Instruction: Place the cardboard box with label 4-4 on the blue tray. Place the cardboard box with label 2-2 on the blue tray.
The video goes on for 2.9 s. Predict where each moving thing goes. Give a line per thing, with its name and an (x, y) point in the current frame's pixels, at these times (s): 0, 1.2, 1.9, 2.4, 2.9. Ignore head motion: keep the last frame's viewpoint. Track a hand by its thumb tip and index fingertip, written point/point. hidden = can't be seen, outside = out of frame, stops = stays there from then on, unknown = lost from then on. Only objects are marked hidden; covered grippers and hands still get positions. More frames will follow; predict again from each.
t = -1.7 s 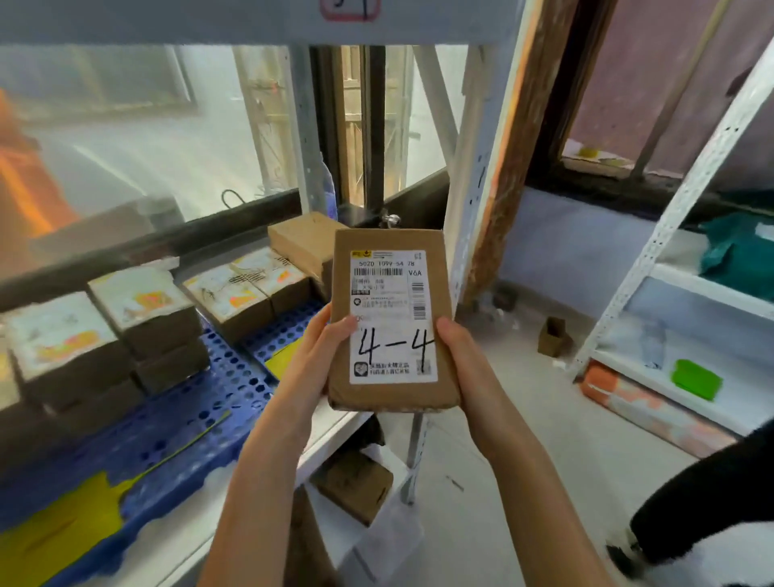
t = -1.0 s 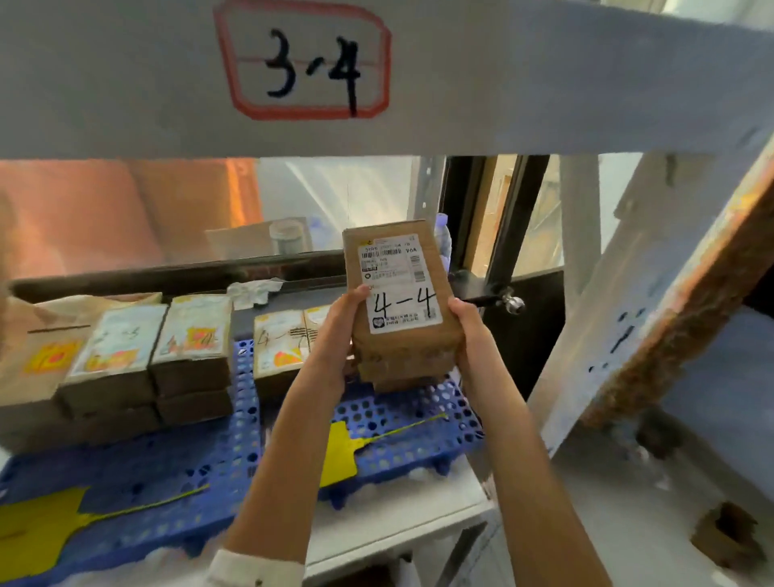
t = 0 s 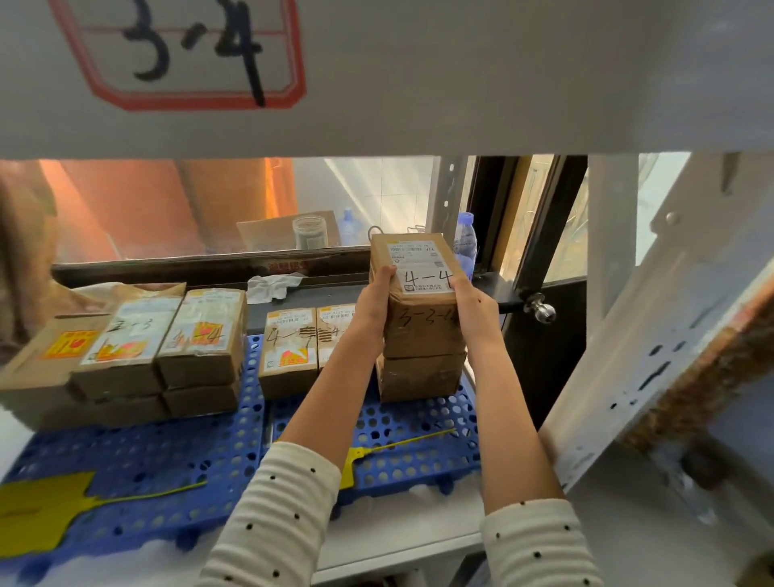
left hand: (394, 268)/(406, 279) (259, 309)/(232, 272) outside unknown
right hand: (453, 273)/(438, 284) (330, 323)/(364, 269) unknown

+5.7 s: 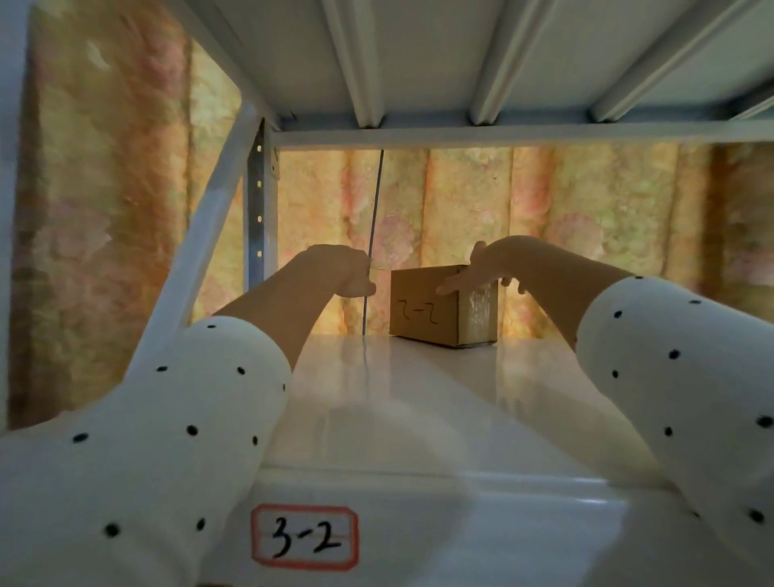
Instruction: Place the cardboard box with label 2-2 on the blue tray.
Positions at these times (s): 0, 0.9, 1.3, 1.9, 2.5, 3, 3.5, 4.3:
cardboard box marked 2-2: (443, 305) (424, 281) (376, 200) (433, 189) outside hidden hidden hidden
left hand: (371, 282)/(353, 276) (421, 234)/(401, 241) (349, 194)/(345, 214) (356, 168)/(365, 177) outside unknown
right hand: (434, 292)/(466, 276) (434, 199)/(435, 191) (437, 225)/(441, 223) (474, 202)/(472, 215) unknown

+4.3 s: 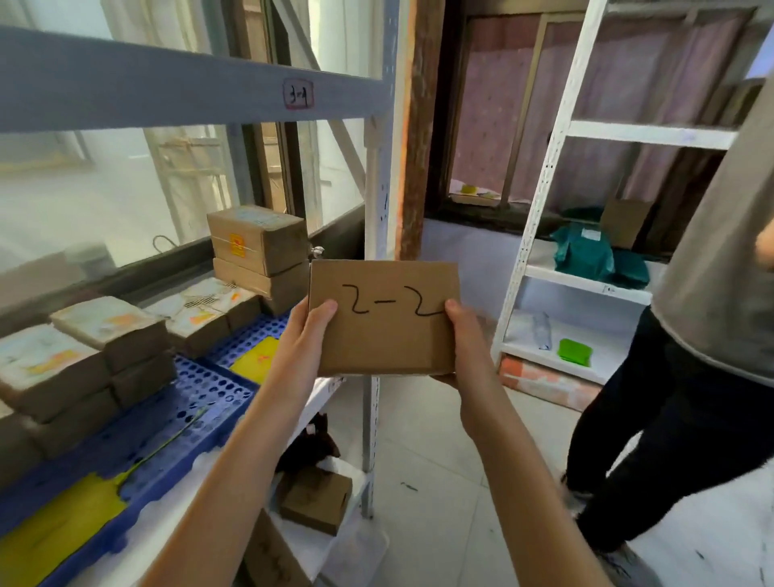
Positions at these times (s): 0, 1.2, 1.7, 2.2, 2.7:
cardboard box marked 2-2: (385, 317) (197, 253) (195, 274) (198, 274) (201, 274)
left hand: (327, 293)/(333, 289) (150, 242)/(152, 264) (168, 265)/(153, 283) (171, 267)/(162, 283) (169, 271)/(166, 281)
right hand: (447, 296)/(439, 297) (215, 231)/(212, 222) (189, 252)/(199, 243) (199, 254)/(202, 257) (216, 257)/(213, 258)

